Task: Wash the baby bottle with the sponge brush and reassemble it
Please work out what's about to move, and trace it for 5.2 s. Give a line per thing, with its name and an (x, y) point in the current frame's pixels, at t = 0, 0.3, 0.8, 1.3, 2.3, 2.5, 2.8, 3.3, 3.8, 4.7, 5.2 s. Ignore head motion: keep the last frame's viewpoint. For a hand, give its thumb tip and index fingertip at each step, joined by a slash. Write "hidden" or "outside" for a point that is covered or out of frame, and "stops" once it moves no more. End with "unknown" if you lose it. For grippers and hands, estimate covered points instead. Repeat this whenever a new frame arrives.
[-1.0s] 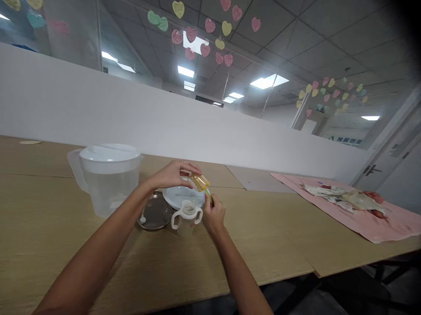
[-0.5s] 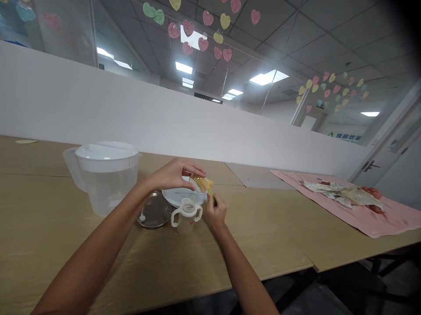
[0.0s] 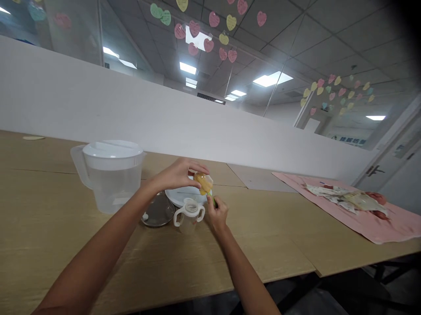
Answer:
clear dome bottle cap: (204, 181) (180, 171) (157, 194) hidden hidden hidden (159, 200) stops
clear silicone nipple: hidden (191, 189) (191, 189) (191, 189) (193, 188) (193, 179) (193, 177) (197, 171) (205, 178) stops
left hand: (203, 187)/(210, 176) (181, 174)/(189, 164) (159, 195)/(168, 184) unknown

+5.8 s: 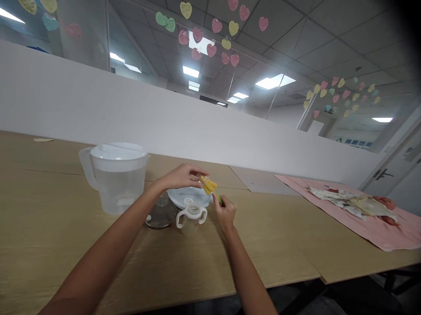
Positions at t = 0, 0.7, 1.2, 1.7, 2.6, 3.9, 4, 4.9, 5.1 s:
clear silicone nipple: (203, 180) (197, 181) (198, 181) (186, 175) (165, 194) (163, 209) stops
white screw collar ring: (189, 201) (189, 201) (189, 201) (189, 201) (189, 201) (191, 196) (195, 183) (199, 178) (201, 180)
left hand: (203, 186)/(208, 176) (195, 179)/(199, 178) (195, 178)/(198, 177) (183, 172)/(189, 169) (169, 189)/(171, 186) (193, 200)/(191, 200) (196, 190)/(193, 191) (200, 183)/(203, 173) (201, 185)/(204, 173)

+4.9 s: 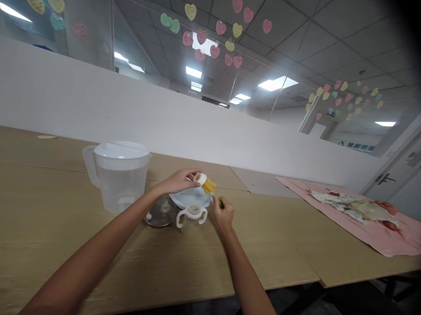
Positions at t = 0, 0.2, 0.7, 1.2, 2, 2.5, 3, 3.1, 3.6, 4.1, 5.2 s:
white screw collar ring: (201, 179) (203, 180) (203, 179) (205, 180) (202, 182) (159, 201) (164, 202) (165, 203) (165, 205) (165, 208) (166, 212)
left hand: (201, 183)/(204, 173) (203, 185)/(205, 174) (203, 184)/(206, 174) (203, 185)/(208, 173) (201, 186)/(205, 173) (161, 204)/(159, 200) (167, 204)/(168, 197) (167, 205)/(170, 198) (169, 204)/(165, 205) (167, 208)/(162, 207) (173, 213)/(171, 205)

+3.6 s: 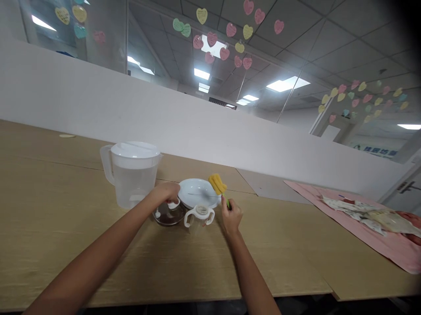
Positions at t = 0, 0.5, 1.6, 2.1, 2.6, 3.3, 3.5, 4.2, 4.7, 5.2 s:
yellow sponge brush with green handle: (222, 192) (221, 193) (219, 194) (219, 194) (223, 191) (217, 192) (213, 194) (207, 194) (205, 195) (209, 193)
clear baby bottle with white handles: (199, 219) (199, 219) (199, 219) (199, 219) (200, 220) (189, 176) (188, 177) (191, 184) (191, 185) (186, 177)
left hand: (176, 203)/(172, 203) (175, 207)/(170, 206) (181, 212)/(178, 205) (185, 201)/(181, 202) (207, 231)/(213, 209) (197, 185)/(204, 174) (193, 183)/(203, 179) (195, 190)/(208, 184) (195, 189)/(209, 186) (194, 180)/(198, 181)
right hand: (223, 199)/(226, 210) (222, 199)/(226, 211) (221, 199)/(224, 210) (221, 199)/(224, 210) (225, 198)/(225, 207) (224, 202)/(225, 199) (220, 203)/(221, 199) (213, 202)/(213, 201) (213, 203)/(213, 203) (220, 201)/(222, 204)

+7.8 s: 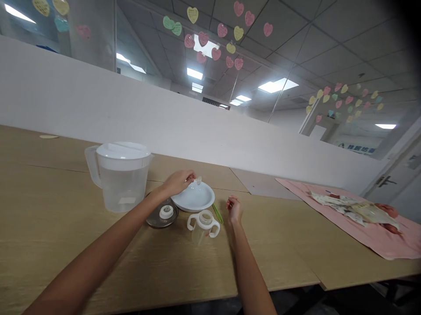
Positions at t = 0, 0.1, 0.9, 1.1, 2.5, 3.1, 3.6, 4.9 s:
clear straw with disc and white weight: (193, 182) (193, 181) (191, 184) (194, 186) (206, 191) (203, 187) (194, 186) (201, 188)
left hand: (192, 179)/(195, 180) (193, 179)/(195, 180) (194, 181)/(196, 183) (195, 184)/(198, 186) (207, 194)/(212, 195) (198, 187)/(208, 186) (196, 181)/(199, 182) (201, 184)/(203, 186)
right hand: (231, 197)/(230, 198) (232, 198)/(231, 199) (231, 199)/(230, 199) (230, 199)/(230, 199) (214, 195)/(212, 194) (230, 193)/(229, 194) unknown

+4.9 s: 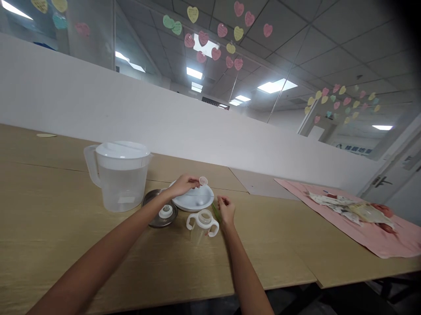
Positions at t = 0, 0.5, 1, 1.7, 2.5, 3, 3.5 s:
clear silicone nipple: (166, 208) hidden hidden hidden (166, 210) (176, 187) (209, 196)
white screw collar ring: (166, 212) (166, 212) (166, 212) (166, 212) (166, 212) (176, 190) (209, 196)
clear baby bottle with white handles: (201, 227) (201, 227) (201, 227) (201, 227) (196, 220) stops
clear straw with disc and white weight: (200, 188) (211, 192) (210, 209) (202, 219) (194, 218) stops
left hand: (200, 184)/(202, 185) (214, 187)/(217, 187) (210, 205)/(214, 207) (213, 227)/(221, 218) (167, 208)/(165, 206) (175, 185)/(176, 186) (205, 192)/(210, 190)
right hand: (219, 197)/(218, 198) (217, 197)/(215, 199) (215, 199)/(214, 199) (215, 199)/(213, 199) (216, 198)/(214, 198) (221, 195)/(218, 195) (214, 194)/(212, 191)

